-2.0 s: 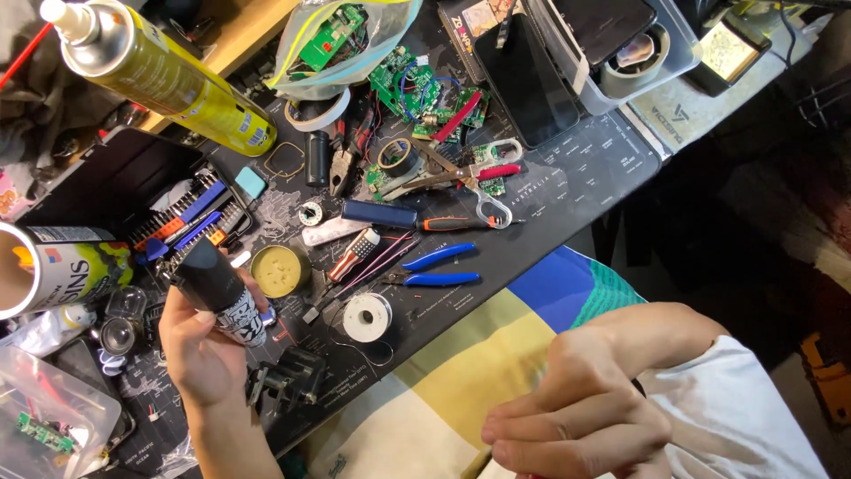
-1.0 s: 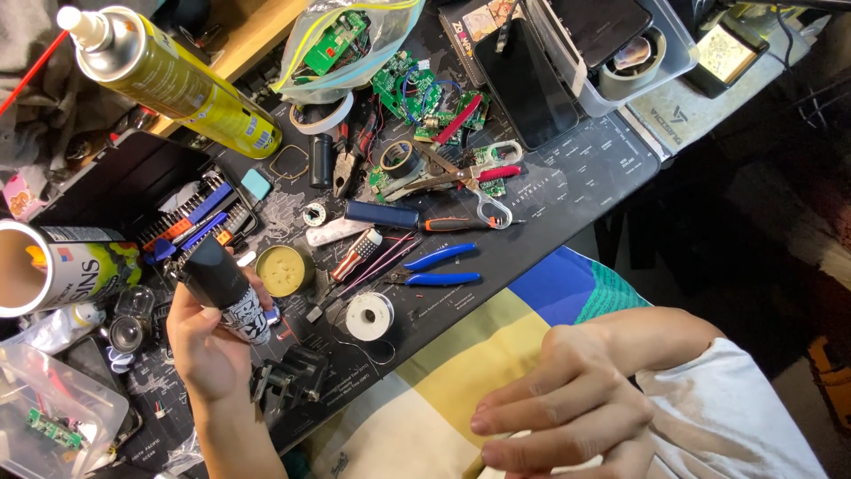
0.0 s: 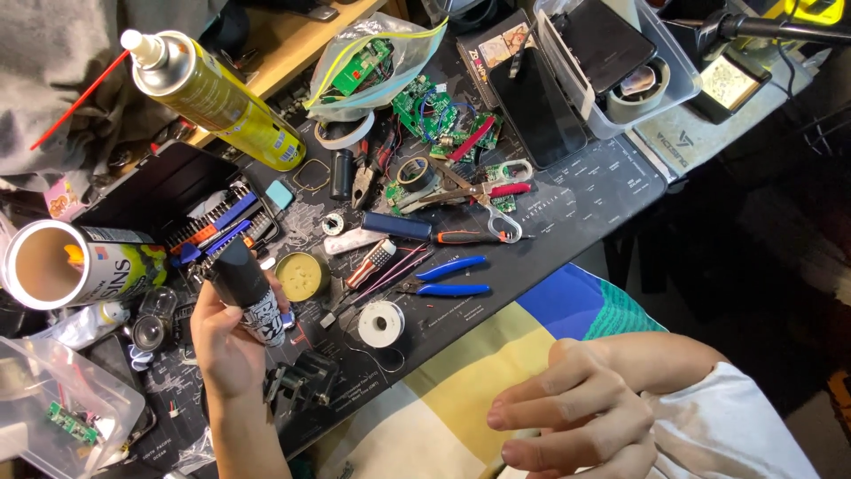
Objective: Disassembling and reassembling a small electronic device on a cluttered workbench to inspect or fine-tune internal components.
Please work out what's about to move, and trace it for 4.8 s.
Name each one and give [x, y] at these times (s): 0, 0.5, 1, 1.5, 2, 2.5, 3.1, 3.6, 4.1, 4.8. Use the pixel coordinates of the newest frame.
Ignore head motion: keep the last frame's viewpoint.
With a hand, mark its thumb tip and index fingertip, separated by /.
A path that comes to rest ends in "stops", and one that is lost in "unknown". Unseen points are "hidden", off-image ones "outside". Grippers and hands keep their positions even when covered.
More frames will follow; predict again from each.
black and white patterned hair trimmer: [251, 295] [249, 297] [247, 299] [232, 293] [187, 312] [143, 316] [90, 387] [179, 373] [154, 382] [154, 382]
black vape pod with red base: hidden hidden hidden [534, 276] [557, 193] [545, 204] stops
black screwdriver bit case with cat stickers: [197, 213] [197, 213] [197, 213] [197, 213] [197, 213] [197, 213] [197, 213] [188, 222] [195, 228] [221, 226]
left hand: [239, 308]/[257, 272] [238, 308]/[255, 272] [236, 307]/[254, 270] [229, 299]/[239, 263] [219, 294]/[234, 253] [191, 298]/[201, 255] [177, 370]/[144, 333] [213, 367]/[200, 330] [214, 363]/[188, 330] [194, 155]/[168, 147]
right hand: [533, 473]/outside [544, 467]/[553, 472] [551, 467]/outside [551, 277]/[542, 264] [566, 189]/[555, 178] [553, 184]/[528, 184] [364, 240]/[351, 248] [181, 222]/[111, 177] [206, 236]/[175, 214] [242, 263]/[235, 242]

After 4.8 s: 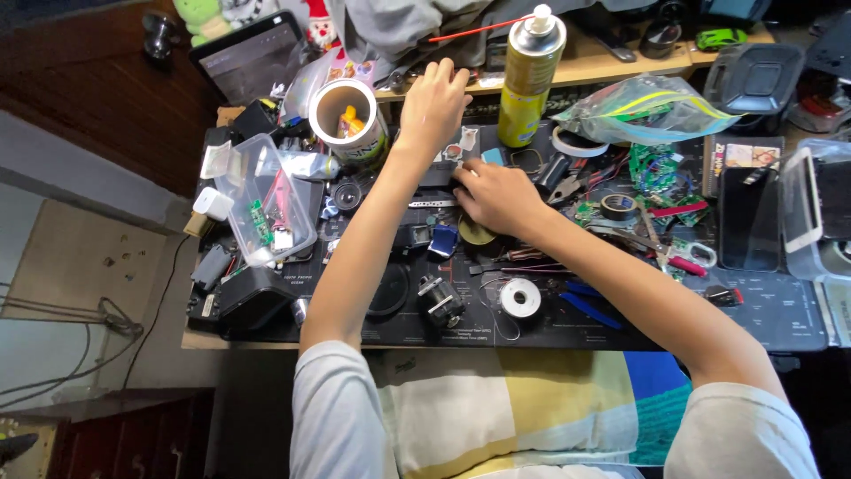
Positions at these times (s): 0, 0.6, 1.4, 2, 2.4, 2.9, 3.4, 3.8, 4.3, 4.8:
black vape pod with red base: hidden hidden [537, 188] [516, 207] [515, 206] [509, 212] [556, 175] [600, 169] [620, 144] [643, 115]
left hand: [467, 99]/[460, 84] [471, 83]/[476, 78] [521, 199]/[525, 183] [506, 223]/[507, 216] [515, 230]/[506, 218] [509, 228]/[508, 217] [433, 164]/[442, 154] [335, 180]/[337, 176] [399, 212]/[403, 203] [564, 227]/[566, 227]
right hand: [456, 191]/[458, 175] [546, 144]/[533, 130] [533, 196]/[532, 178] [520, 211]/[518, 208] [520, 214]/[516, 214] [516, 217]/[512, 214] [567, 185]/[567, 172] [608, 155]/[599, 161] [685, 104]/[675, 110] [644, 119]/[623, 116]

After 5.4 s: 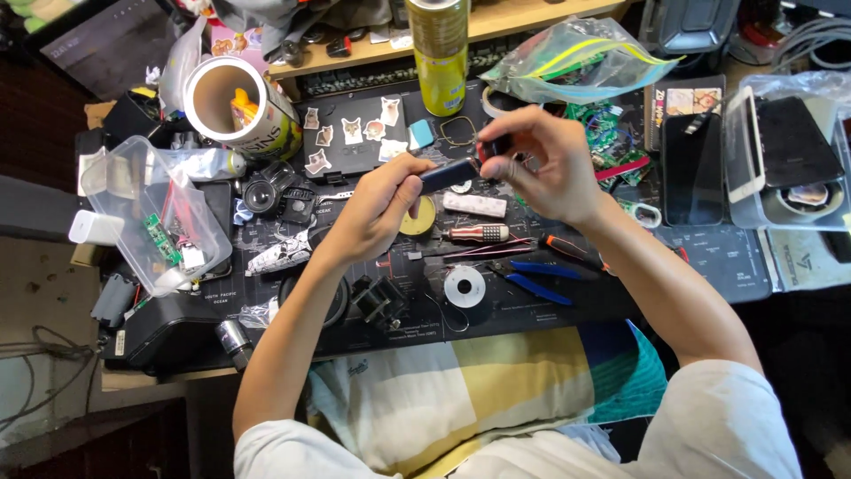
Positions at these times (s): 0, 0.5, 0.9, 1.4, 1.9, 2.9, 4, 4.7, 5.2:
black vape pod with red base: [492, 149] [473, 161] [458, 193] [459, 189] [458, 194] [472, 177] [451, 209] stops
dark blue vape body with small screen: [444, 176] [392, 172] [421, 206] [420, 208] [421, 206] [402, 201] [405, 203] [410, 199] [413, 203]
left hand: [413, 178]/[437, 176] [408, 187]/[417, 179] [449, 217]/[448, 192] [440, 217]/[433, 189] [437, 214]/[439, 186] [426, 210]/[425, 178] [446, 229]/[442, 214] [443, 208]/[441, 213] [446, 219]/[443, 215]
right hand: [477, 162]/[483, 129] [461, 178]/[459, 149] [452, 208]/[453, 178] [456, 206]/[454, 175] [453, 209]/[448, 181] [465, 198]/[463, 163] [448, 223]/[442, 199] stops

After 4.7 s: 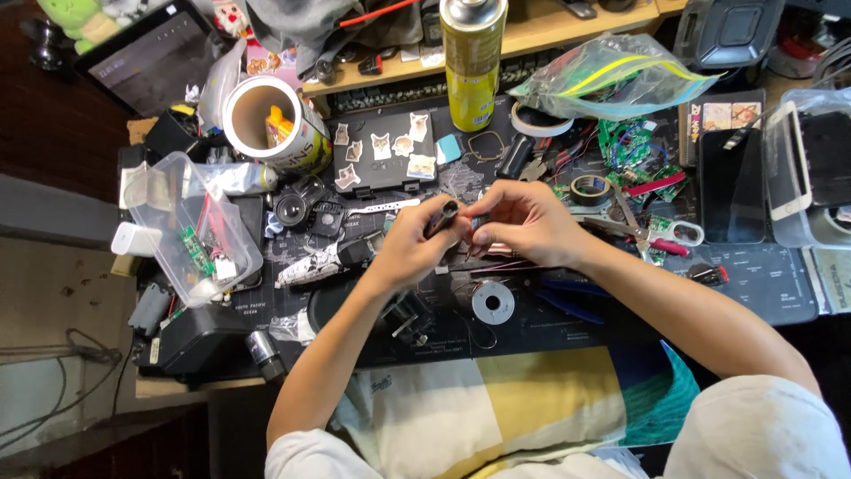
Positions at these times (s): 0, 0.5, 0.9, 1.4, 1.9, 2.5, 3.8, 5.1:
black vape pod with red base: [477, 224] [480, 222] [476, 231] [491, 201] [488, 202] [486, 201] [503, 177] [465, 214]
dark blue vape body with small screen: [440, 220] [443, 223] [442, 215] [454, 213] [452, 215] [453, 214] [435, 203] [404, 217]
left hand: [472, 227]/[470, 233] [474, 238]/[472, 235] [472, 223]/[470, 237] [462, 227]/[475, 186] [457, 226]/[464, 190] [458, 221]/[466, 192] [445, 213]/[447, 181] [450, 225]/[450, 214]
right hand: [476, 237]/[471, 214] [477, 237]/[473, 214] [472, 247]/[474, 223] [485, 214]/[481, 187] [477, 214]/[472, 184] [481, 217]/[470, 183] [496, 191]/[493, 160] [461, 223]/[455, 200]

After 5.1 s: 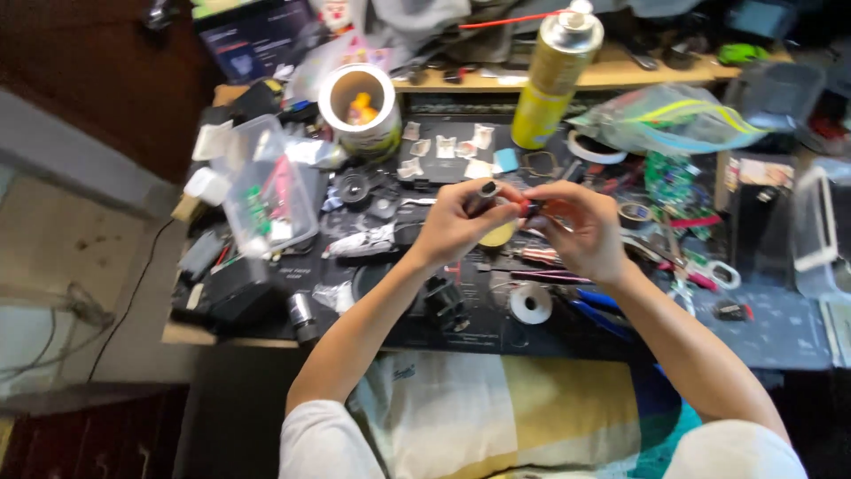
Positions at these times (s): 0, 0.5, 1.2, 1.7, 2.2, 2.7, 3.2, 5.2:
black vape pod with red base: [532, 208] [532, 212] [530, 219] [532, 218] [544, 208] [549, 204] [546, 204] outside
dark blue vape body with small screen: [480, 198] [485, 203] [491, 201] [499, 203] [495, 201] [508, 213] [509, 212] [519, 191]
left hand: [522, 211]/[523, 202] [524, 212]/[524, 206] [524, 217]/[522, 215] [543, 220]/[541, 213] [526, 204]/[533, 197] [521, 226]/[521, 196] [521, 220]/[528, 194] [537, 201]/[539, 172]
right hand: [525, 216]/[526, 193] [529, 224]/[526, 199] [523, 226]/[524, 205] [524, 226]/[526, 205] [538, 216]/[537, 192] [544, 211]/[544, 189] [538, 218]/[538, 186] outside

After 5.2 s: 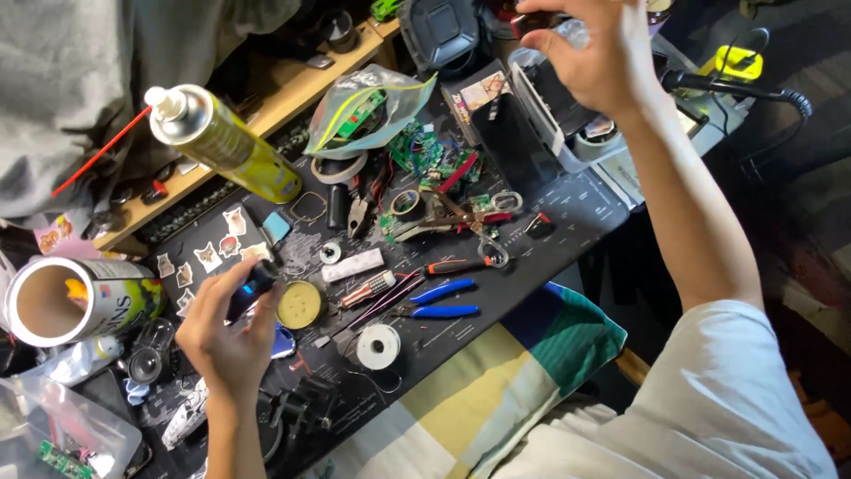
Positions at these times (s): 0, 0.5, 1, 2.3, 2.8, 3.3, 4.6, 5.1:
black vape pod with red base: [532, 23] [546, 9] hidden hidden hidden hidden hidden [539, 13]
dark blue vape body with small screen: [250, 289] [485, 62] [493, 24] [512, 26] [521, 23] [497, 28] hidden [517, 22]
left hand: [281, 279]/[255, 259] [489, 76]/[488, 40] [502, 39]/outside [510, 39]/outside [512, 35]/outside [479, 72]/[480, 16] [475, 44]/outside [494, 48]/[499, 4]
right hand: [518, 27]/[528, 5] [553, 8]/[556, 9] unknown

